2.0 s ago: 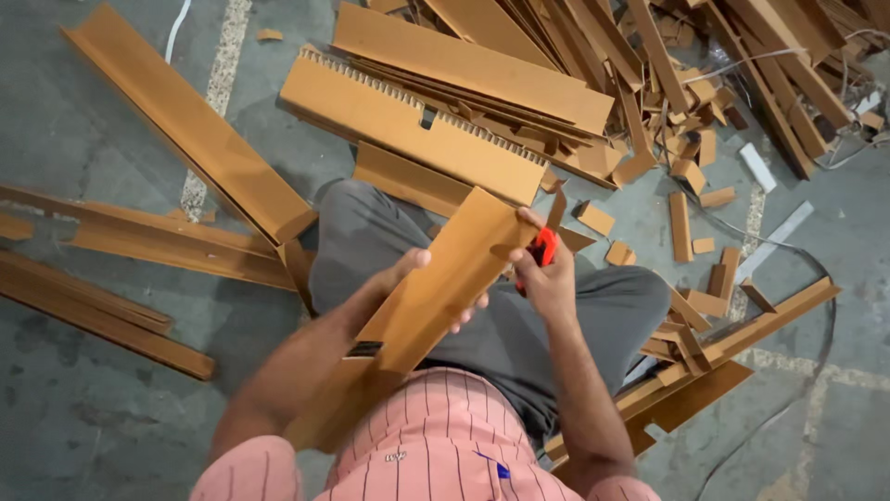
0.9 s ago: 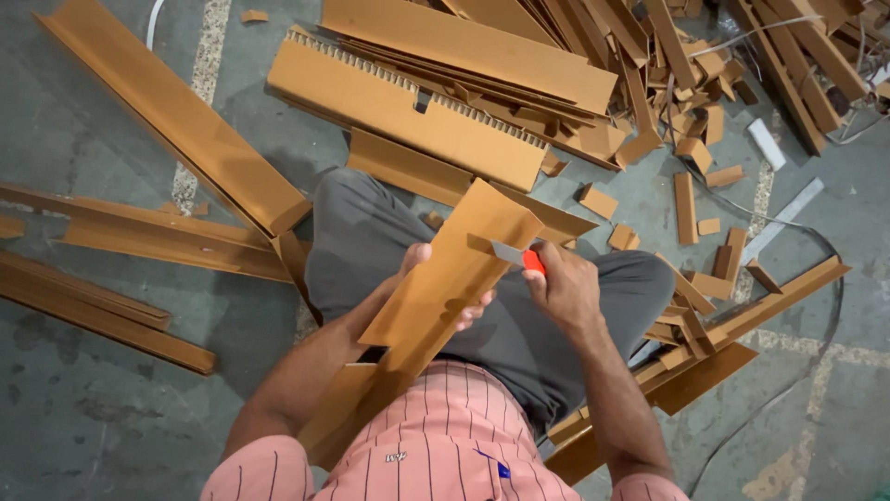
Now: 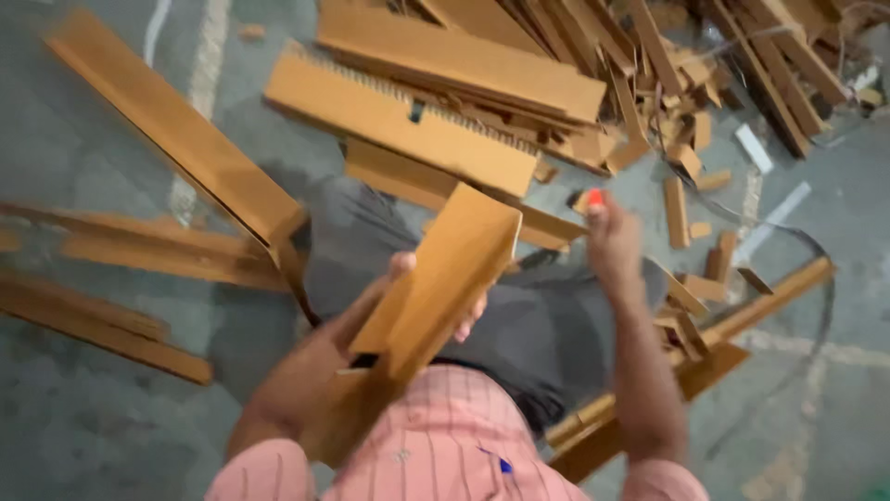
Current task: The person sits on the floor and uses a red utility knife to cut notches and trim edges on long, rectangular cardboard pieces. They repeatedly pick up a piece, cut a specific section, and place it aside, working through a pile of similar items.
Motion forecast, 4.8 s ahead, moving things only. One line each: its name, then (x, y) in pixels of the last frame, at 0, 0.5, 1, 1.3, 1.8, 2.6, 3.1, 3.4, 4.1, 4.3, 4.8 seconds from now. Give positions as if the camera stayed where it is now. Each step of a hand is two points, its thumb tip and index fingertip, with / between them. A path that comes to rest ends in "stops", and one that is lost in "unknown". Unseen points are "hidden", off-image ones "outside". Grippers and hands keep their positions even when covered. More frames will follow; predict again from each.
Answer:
red utility knife: (595, 200) (516, 279) (514, 274) (556, 191) (526, 256) (507, 273) (787, 140) (663, 130) (527, 228) (533, 232) (547, 207)
brown cardboard angle strip: (409, 323) (404, 332) (404, 335) (409, 335) (413, 331) (455, 163) (742, 77) outside stops
brown cardboard angle strip: (462, 60) (462, 60) (462, 60) (462, 60) (462, 60) (462, 60) (462, 60) (462, 60) (461, 35) (463, 34) (453, 105)
cardboard angle template with hole: (438, 186) (438, 186) (438, 186) (438, 186) (438, 186) (438, 186) (438, 186) (438, 186) (438, 186) (438, 186) (435, 69)
left hand: (412, 263)/(485, 290) (410, 265)/(476, 296) (413, 268)/(486, 292) (408, 264)/(486, 292) (417, 267)/(495, 297) (431, 13)/(482, 19) (417, 220)/(416, 205) (426, 214)/(423, 202) (434, 61)/(444, 30) (439, 44)/(446, 31) (451, 128)/(447, 128)
right hand: (594, 214)/(592, 209) (507, 288)/(522, 276) (504, 280)/(521, 265) (556, 195)/(567, 200) (523, 267)/(530, 256) (480, 278)/(476, 265) (770, 125)/(762, 132) (647, 125)/(682, 108) (529, 230)/(523, 222) (536, 233)/(526, 221) (547, 205)/(537, 194)

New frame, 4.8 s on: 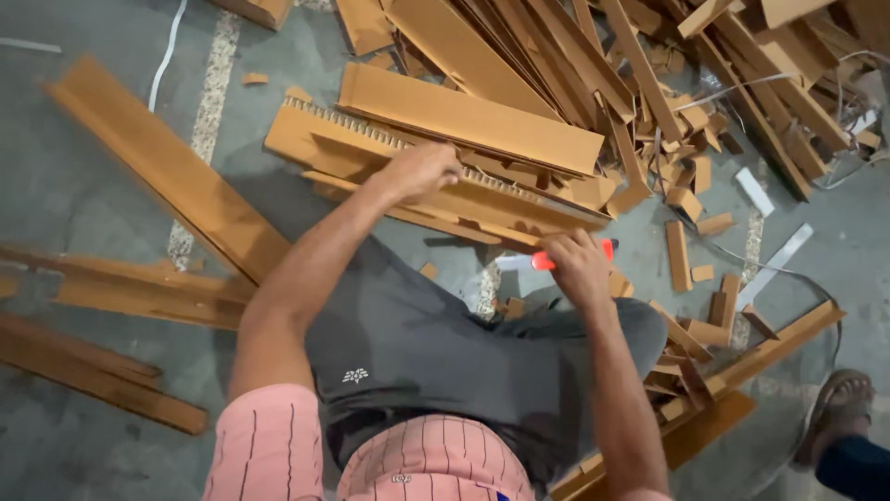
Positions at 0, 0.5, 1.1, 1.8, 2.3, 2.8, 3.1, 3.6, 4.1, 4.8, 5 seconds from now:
red utility knife: (553, 259) (584, 235) (599, 260) (595, 259) (587, 253) (592, 250) (589, 246) (595, 252) (597, 251) (505, 242) (488, 226)
brown cardboard angle strip: (456, 192) (469, 219) (486, 216) (481, 219) (469, 208) (458, 215) (455, 209) (455, 230) (456, 230) (467, 211) (461, 209)
cardboard angle template with hole: (431, 220) (456, 213) (456, 212) (461, 225) (457, 225) (458, 227) (458, 220) (457, 228) (458, 225) (483, 204) (482, 205)
left hand: (457, 175)/(453, 175) (386, 163)/(387, 160) (338, 149)/(334, 147) (320, 141)/(331, 161) (310, 152)/(318, 158) (303, 153)/(322, 169) (319, 144)/(324, 150) (452, 200)/(439, 208) (447, 209)/(445, 202) (461, 193)/(459, 190) (463, 194)/(462, 189)
right hand: (553, 257)/(544, 246) (579, 234)/(589, 219) (604, 238)/(608, 225) (623, 234)/(604, 240) (615, 225)/(604, 229) (617, 226)/(609, 224) (621, 221)/(608, 223) (621, 225)/(613, 227) (625, 220)/(612, 221) (495, 253)/(510, 235) (482, 243)/(497, 220)

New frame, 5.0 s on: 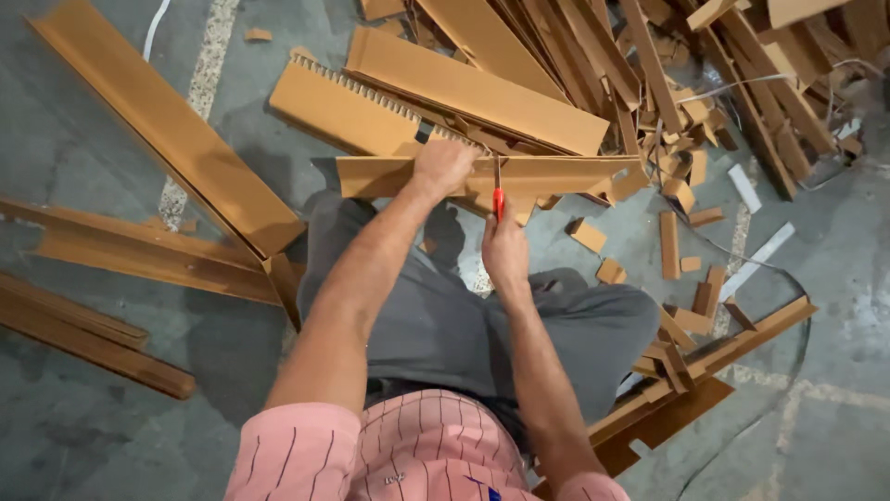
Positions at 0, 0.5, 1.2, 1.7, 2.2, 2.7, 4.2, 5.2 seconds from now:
red utility knife: (498, 202) (494, 196) (482, 173) (516, 217) (506, 204) (507, 199) (514, 213) (545, 219)
brown cardboard angle strip: (487, 175) (487, 174) (485, 169) (481, 178) (482, 177) (481, 181) (488, 195) (446, 91)
cardboard angle template with hole: (487, 184) (482, 180) (476, 166) (477, 182) (481, 184) (480, 177) (545, 227) (442, 218)
left hand: (472, 169)/(471, 165) (471, 162)/(470, 166) (471, 163)/(469, 164) (471, 164)/(481, 156) (482, 167)/(482, 165) (484, 170)/(483, 173) (469, 218)/(482, 187) (439, 174)/(444, 170)
right hand: (491, 217)/(507, 196) (487, 216)/(501, 205) (481, 191)/(487, 186) (506, 231)/(519, 225) (496, 222)/(513, 214) (502, 221)/(512, 218) (515, 228)/(520, 202) (526, 215)/(530, 209)

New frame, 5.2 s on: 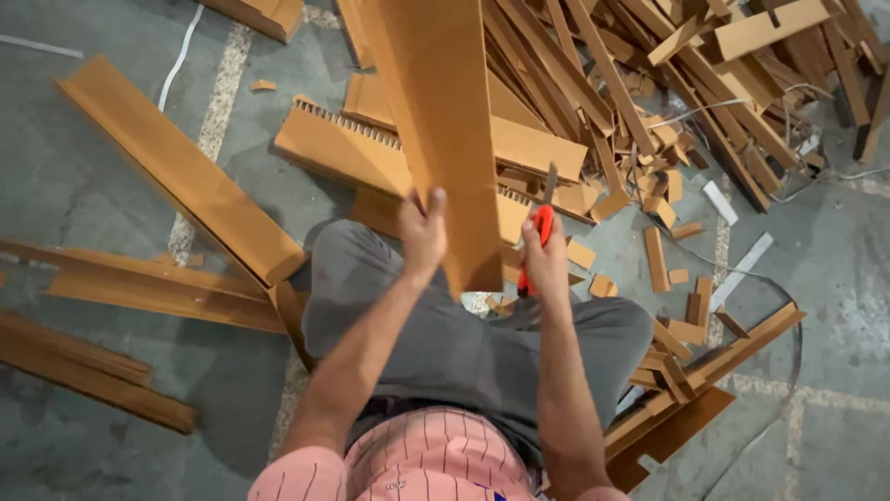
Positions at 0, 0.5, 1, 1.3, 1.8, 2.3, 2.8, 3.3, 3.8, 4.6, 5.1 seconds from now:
red utility knife: (541, 230) (481, 254) (490, 264) (530, 247) (536, 256) (527, 264) (546, 268) (564, 277) (506, 307) (546, 297) (530, 299)
brown cardboard angle strip: (442, 118) (394, 161) (471, 209) (501, 218) (512, 224) (521, 219) (517, 241) (446, 206) (430, 345) (443, 344) (443, 344)
left hand: (440, 191)/(444, 189) (369, 164)/(375, 145) (443, 227)/(448, 204) (466, 229)/(471, 216) (473, 233)/(483, 232) (499, 238)/(510, 244) (478, 239)/(474, 241) (413, 225)/(421, 199) (453, 328)/(457, 310) (504, 303)/(494, 285) (502, 301)/(498, 279)
right hand: (523, 227)/(526, 221) (480, 265)/(487, 258) (481, 262)/(484, 249) (503, 253)/(500, 243) (502, 255)/(500, 242) (509, 249)/(513, 241) (504, 269)/(512, 265) (556, 258)/(557, 247) (493, 292)/(492, 284) (543, 305)/(553, 288) (523, 304)/(535, 294)

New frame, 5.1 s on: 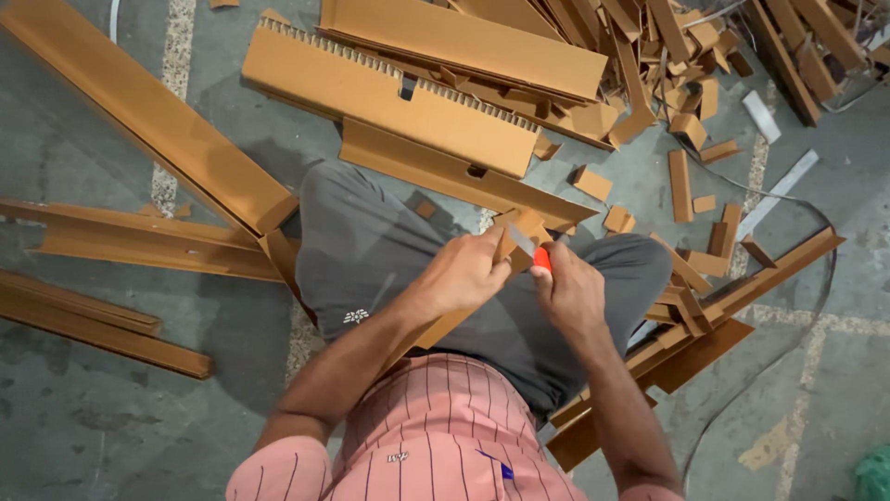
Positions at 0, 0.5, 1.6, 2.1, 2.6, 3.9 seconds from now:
red utility knife: (538, 256) (531, 256) (591, 226) (533, 266) (528, 260) (549, 256)
brown cardboard angle strip: (442, 309) (440, 314) (455, 310) (445, 328) stops
left hand: (507, 261)/(502, 235) (506, 263)/(497, 246) (516, 266)/(513, 242) (513, 266)/(505, 255) (513, 264)/(508, 239) (507, 286)/(502, 251)
right hand: (531, 262)/(544, 249) (524, 260)/(536, 250) (590, 238)/(597, 220) (522, 272)/(538, 258) (519, 267)/(539, 259) (543, 265)/(551, 239)

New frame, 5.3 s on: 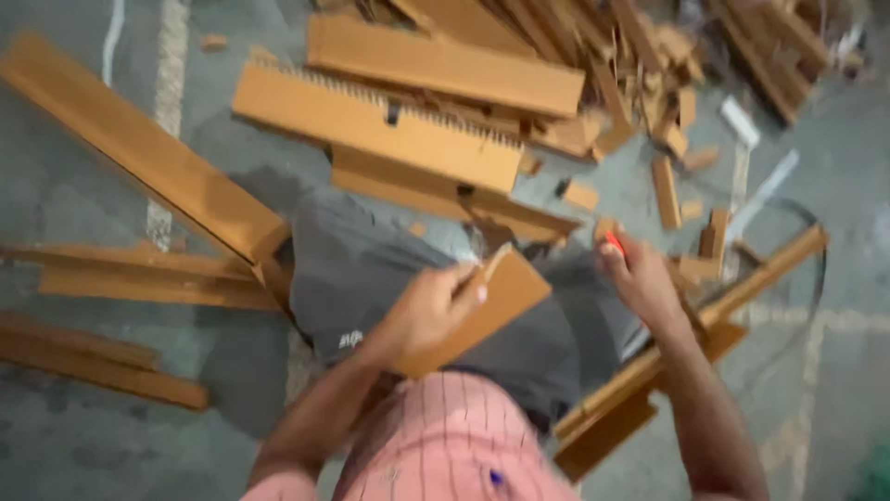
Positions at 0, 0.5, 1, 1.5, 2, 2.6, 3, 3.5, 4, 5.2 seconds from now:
red utility knife: (612, 244) (555, 268) (548, 296) (501, 311) (530, 278) (530, 286) (527, 278) (531, 290) (514, 290) (630, 150)
brown cardboard angle strip: (438, 338) (379, 312) (397, 151) (254, 205) (417, 352) (430, 329) (424, 323) (406, 342) (399, 350) (388, 350)
left hand: (481, 296)/(485, 276) (511, 271)/(489, 261) (253, 194)/(256, 151) (86, 135)/(228, 78) (417, 312)/(468, 335) (421, 296)/(475, 320) (401, 289)/(458, 325) (408, 284)/(482, 296) (409, 286)/(476, 301) (373, 308)/(464, 302)
right hand: (605, 244)/(601, 251) (529, 267)/(521, 259) (545, 272)/(545, 265) (478, 317)/(465, 295) (504, 282)/(503, 246) (506, 287)/(512, 253) (498, 280)/(507, 244) (526, 296)/(532, 282) (506, 294)/(518, 284) (621, 157)/(631, 164)

